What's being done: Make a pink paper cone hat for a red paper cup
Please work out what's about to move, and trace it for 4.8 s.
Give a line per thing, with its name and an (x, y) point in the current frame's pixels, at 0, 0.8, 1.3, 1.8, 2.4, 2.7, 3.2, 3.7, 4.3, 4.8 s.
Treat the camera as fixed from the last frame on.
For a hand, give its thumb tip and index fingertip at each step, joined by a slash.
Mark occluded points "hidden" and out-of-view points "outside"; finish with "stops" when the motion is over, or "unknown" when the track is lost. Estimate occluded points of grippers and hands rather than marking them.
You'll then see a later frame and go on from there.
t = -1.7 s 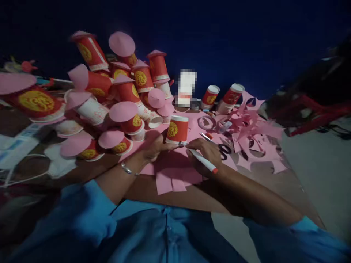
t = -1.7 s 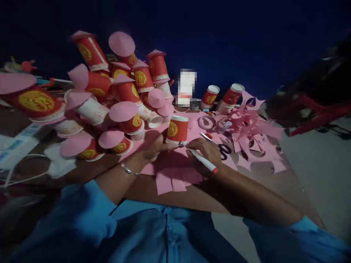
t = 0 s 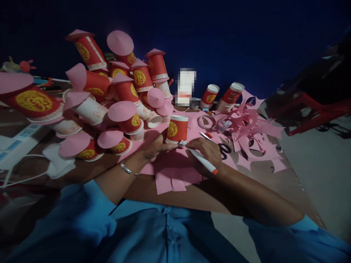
white marker with red end: (203, 161) (203, 161) (204, 164) (237, 145) (205, 167) stops
right hand: (187, 150)/(184, 149) (187, 150)/(184, 150) (186, 153)/(184, 152) (223, 138)/(220, 125) (187, 154)/(186, 153) (187, 154)/(186, 154) stops

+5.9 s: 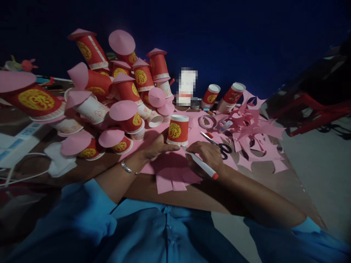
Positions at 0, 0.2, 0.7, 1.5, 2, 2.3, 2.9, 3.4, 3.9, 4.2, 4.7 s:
left hand: (183, 149)/(182, 131) (183, 150)/(181, 131) (183, 151)/(181, 129) (183, 151)/(181, 129) (181, 144)/(181, 127) (179, 143)/(183, 130) (182, 147)/(179, 135) stops
right hand: (187, 153)/(186, 155) (188, 153)/(186, 155) (187, 154)/(185, 155) (187, 153)/(186, 156) (190, 152)/(189, 148) (190, 150)/(189, 145) (188, 155)/(186, 154) stops

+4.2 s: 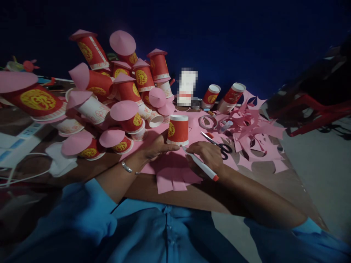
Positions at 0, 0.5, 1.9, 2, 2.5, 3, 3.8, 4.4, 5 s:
right hand: (187, 154)/(186, 154) (188, 152)/(187, 153) (187, 155)/(185, 156) (187, 155)/(185, 156) (190, 150)/(188, 147) (189, 153)/(186, 151) (188, 154)/(186, 154) stops

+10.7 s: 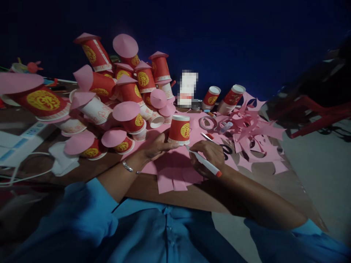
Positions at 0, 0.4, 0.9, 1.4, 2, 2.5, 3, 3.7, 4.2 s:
white marker with red end: (207, 163) (205, 165) (204, 164) (205, 164) (207, 149) (202, 153) (206, 163) stops
left hand: (181, 146)/(182, 133) (183, 146)/(183, 132) (183, 148)/(183, 132) (184, 148)/(184, 133) (177, 141)/(182, 125) (180, 144)/(183, 126) (182, 145)/(183, 133) (181, 146)/(182, 137) (179, 146)/(182, 136)
right hand: (192, 151)/(189, 153) (191, 152)/(188, 153) (189, 152)/(187, 152) (191, 153)/(188, 154) (195, 142)/(192, 137) (192, 147)/(187, 141) (192, 153)/(188, 148) (191, 153)/(191, 153) (192, 154)/(191, 155)

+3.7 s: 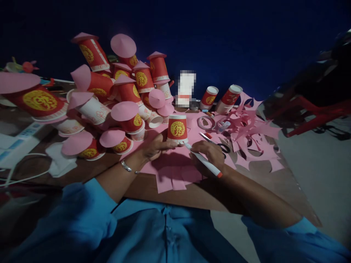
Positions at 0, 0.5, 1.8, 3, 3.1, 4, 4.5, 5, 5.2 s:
left hand: (179, 145)/(180, 136) (178, 145)/(180, 136) (178, 147)/(182, 133) (179, 150)/(182, 135) (179, 150)/(182, 136) (181, 151)/(183, 133) (181, 151)/(182, 136) (182, 151)/(183, 131) (182, 151)/(182, 129)
right hand: (190, 153)/(190, 152) (190, 153)/(190, 154) (191, 152)/(190, 154) (191, 155)/(189, 158) (191, 155)/(190, 159) (190, 156)/(188, 158) (190, 152)/(188, 155) (189, 157)/(187, 160) (189, 157)/(187, 159)

